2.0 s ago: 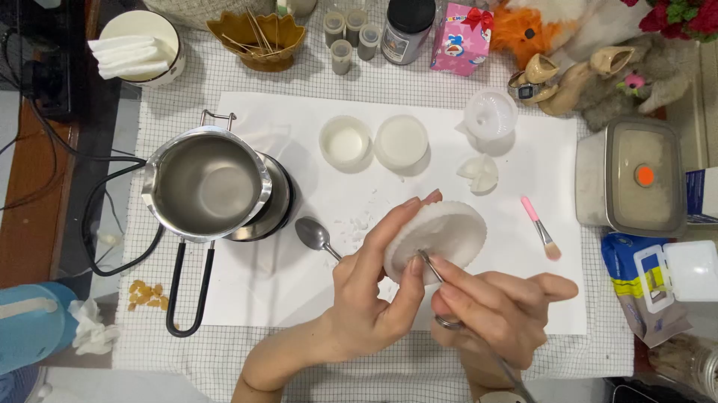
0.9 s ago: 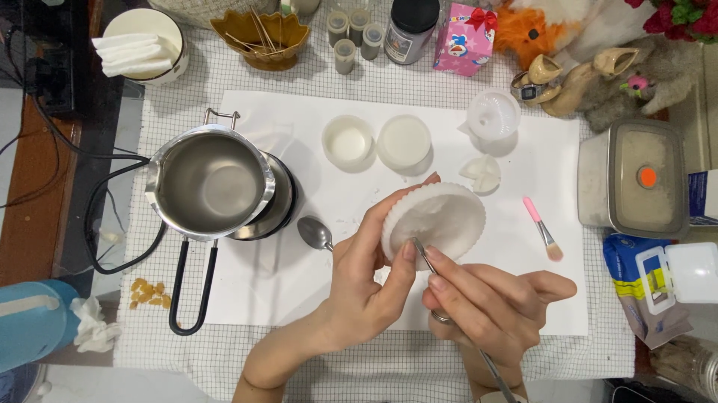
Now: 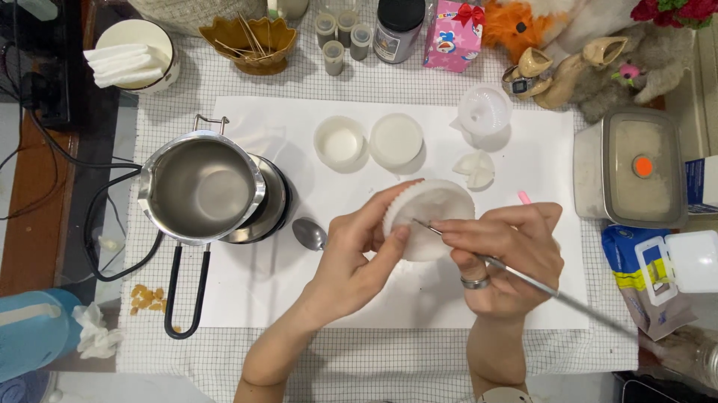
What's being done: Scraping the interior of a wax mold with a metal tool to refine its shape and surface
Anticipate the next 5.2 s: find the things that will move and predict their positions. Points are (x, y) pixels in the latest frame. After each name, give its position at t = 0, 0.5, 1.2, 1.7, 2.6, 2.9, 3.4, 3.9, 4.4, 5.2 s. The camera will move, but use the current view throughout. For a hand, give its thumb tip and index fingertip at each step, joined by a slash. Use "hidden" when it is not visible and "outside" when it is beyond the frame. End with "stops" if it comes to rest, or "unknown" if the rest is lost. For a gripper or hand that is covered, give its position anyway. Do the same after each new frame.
white fluted round wax mold: (430, 218) (413, 209) (427, 218) (434, 218) (417, 208) (419, 213) (430, 222) (446, 222) (426, 210) (430, 219)
long metal scraping tool: (527, 279) (471, 315) (447, 326) (488, 317) (465, 314) (460, 317) (456, 325) (551, 270) (468, 316) (459, 324)
left hand: (404, 228)/(420, 188) (387, 222)/(393, 181) (396, 238)/(399, 195) (405, 243)/(414, 191) (391, 221)/(392, 179) (391, 228)/(398, 178) (402, 245)/(407, 200) (416, 249)/(434, 193) (398, 222)/(406, 179) (399, 236)/(411, 191)
right hand: (458, 246)/(447, 235) (445, 273)/(431, 267) (422, 289)/(423, 286) (439, 295)/(442, 261) (438, 273)/(431, 264) (433, 301)/(433, 270) (436, 292)/(433, 290) (475, 246)/(471, 246) (438, 279)/(438, 270) (435, 293)/(444, 290)

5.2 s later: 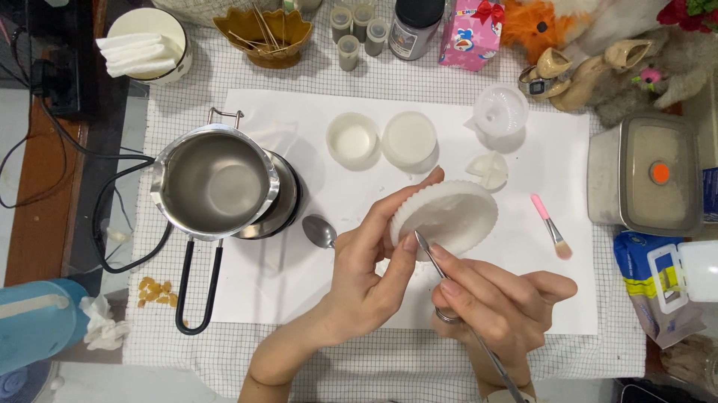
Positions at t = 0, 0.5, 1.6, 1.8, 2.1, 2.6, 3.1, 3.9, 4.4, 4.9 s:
white fluted round wax mold: (444, 219) (454, 239) (443, 212) (443, 213) (444, 218) (457, 219) (453, 209) (453, 210) (462, 213) (445, 209)
long metal scraping tool: (471, 327) (483, 330) (483, 320) (479, 319) (475, 325) (481, 325) (523, 305) (465, 318) (579, 253) (498, 313)
left hand: (413, 235)/(425, 190) (418, 254)/(437, 205) (413, 225)/(425, 182) (412, 229)/(423, 183) (412, 236)/(425, 188) (424, 239)/(438, 189) (424, 219)/(437, 181) (421, 232)/(428, 181) (430, 230)/(451, 190) (418, 224)/(421, 182)
right hand: (448, 295)/(456, 291) (457, 303)/(466, 307) (449, 288)/(452, 273) (447, 288)/(452, 276) (445, 290)/(450, 279) (453, 276)/(453, 277) (471, 241)/(460, 247) (438, 270)/(439, 271) (482, 226)/(483, 226) (468, 253)/(450, 253)

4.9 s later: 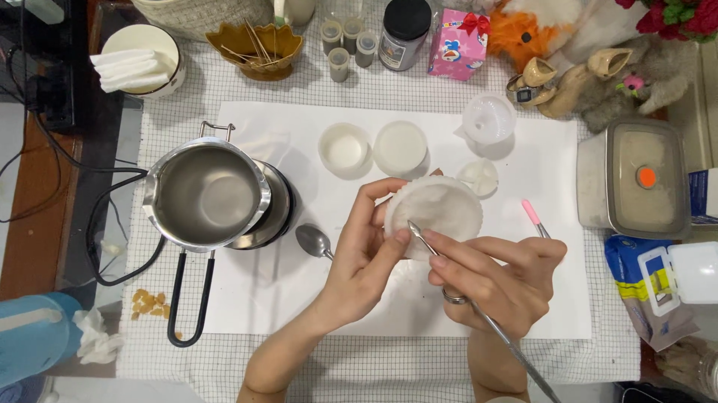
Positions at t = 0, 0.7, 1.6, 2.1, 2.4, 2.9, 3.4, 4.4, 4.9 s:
white fluted round wax mold: (433, 216) (426, 222) (434, 215) (430, 226) (429, 226) (438, 233) (439, 229) (430, 230) (443, 230)
long metal scraping tool: (487, 318) (466, 322) (540, 273) (479, 321) (471, 326) (461, 332) (536, 275) (477, 328) (467, 332)
left hand: (408, 231)/(409, 190) (401, 238)/(413, 189) (409, 231)/(421, 186) (404, 242)/(415, 196) (401, 239)/(419, 192) (407, 253)/(424, 200) (411, 250)/(430, 198) (400, 248)/(419, 194) (411, 251)/(424, 199)
right hand: (456, 259)/(439, 259) (435, 292)/(436, 274) (477, 250)/(469, 244) (446, 279)/(440, 273) (446, 285)/(440, 282) (429, 297)/(433, 294) (466, 236)/(457, 250) (442, 300)/(433, 277) (439, 292)/(433, 282)

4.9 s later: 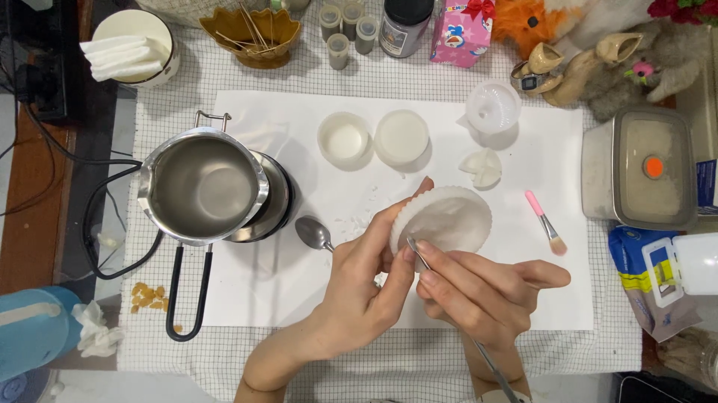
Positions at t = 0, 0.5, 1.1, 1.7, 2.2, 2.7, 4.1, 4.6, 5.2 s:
white fluted round wax mold: (442, 225) (444, 220) (435, 219) (446, 211) (427, 211) (444, 225) (424, 222) (435, 224) (421, 217)
long metal scraping tool: (467, 330) (546, 267) (479, 311) (532, 305) (496, 312) (470, 326) (481, 320) (477, 323) (533, 264)
left hand: (410, 247)/(423, 193) (416, 237)/(440, 183) (401, 232)/(422, 187) (415, 247)/(432, 197) (403, 227)/(410, 188) (416, 245)/(429, 198) (402, 238)/(411, 174) (412, 246)/(420, 182) (399, 229)/(413, 168)
right hand: (438, 289)/(432, 278) (460, 234)/(459, 235) (434, 259)/(435, 258) (469, 254)/(451, 241) (443, 262)/(444, 260) (434, 290)/(433, 273) (437, 283)/(431, 273) (439, 276)/(431, 268) (475, 251)/(458, 243)

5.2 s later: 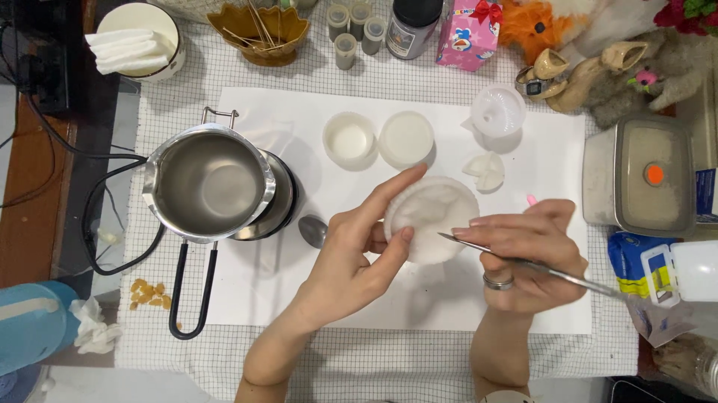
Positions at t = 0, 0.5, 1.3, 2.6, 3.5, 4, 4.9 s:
white fluted round wax mold: (432, 219) (435, 224) (427, 241) (419, 226) (435, 232) (416, 227) (430, 242)
long metal scraping tool: (544, 269) (519, 317) (480, 329) (499, 316) (548, 300) (540, 317) (525, 325)
left hand: (409, 230)/(425, 170) (417, 237)/(414, 182) (408, 255)/(416, 192) (403, 235)/(410, 172) (414, 252)/(426, 194) (397, 236)/(408, 175) (411, 254)/(421, 190)
right hand: (486, 254)/(467, 246) (472, 287)/(467, 281) (439, 311)/(453, 304) (451, 272)/(453, 272) (478, 250)/(468, 262) (472, 290)/(469, 274) (477, 307)/(479, 293)

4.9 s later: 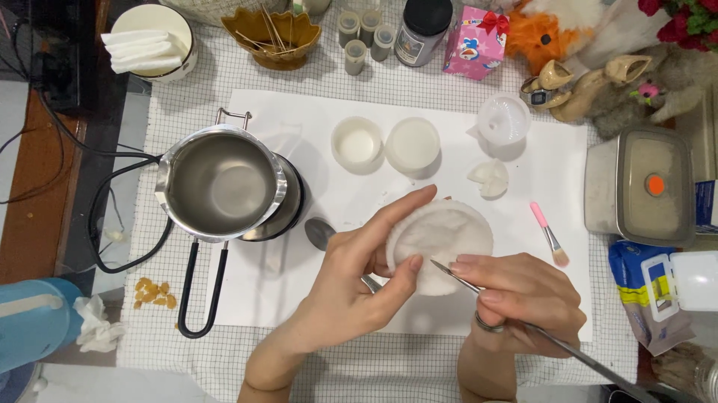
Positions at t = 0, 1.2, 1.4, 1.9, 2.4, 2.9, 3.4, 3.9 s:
white fluted round wax mold: (440, 246) (438, 239) (430, 235) (434, 245) (444, 240) (428, 212) (467, 227) (450, 223)
long metal scraping tool: (533, 329) (552, 278) (559, 307) (521, 329) (530, 318) (580, 327) (565, 262) (525, 305)
left hand: (421, 258)/(431, 194) (418, 251)/(436, 191) (408, 246)/(425, 184) (413, 260)/(425, 194) (418, 260)/(429, 200) (412, 203)/(425, 170) (468, 213)/(473, 186) (452, 206)/(454, 199)
right hand: (486, 311)/(487, 298) (479, 262)/(468, 254) (495, 282)/(485, 272) (461, 305)/(463, 287) (455, 286)/(466, 276) (533, 282)/(520, 283) (551, 252)/(522, 252) (506, 281)/(489, 277)

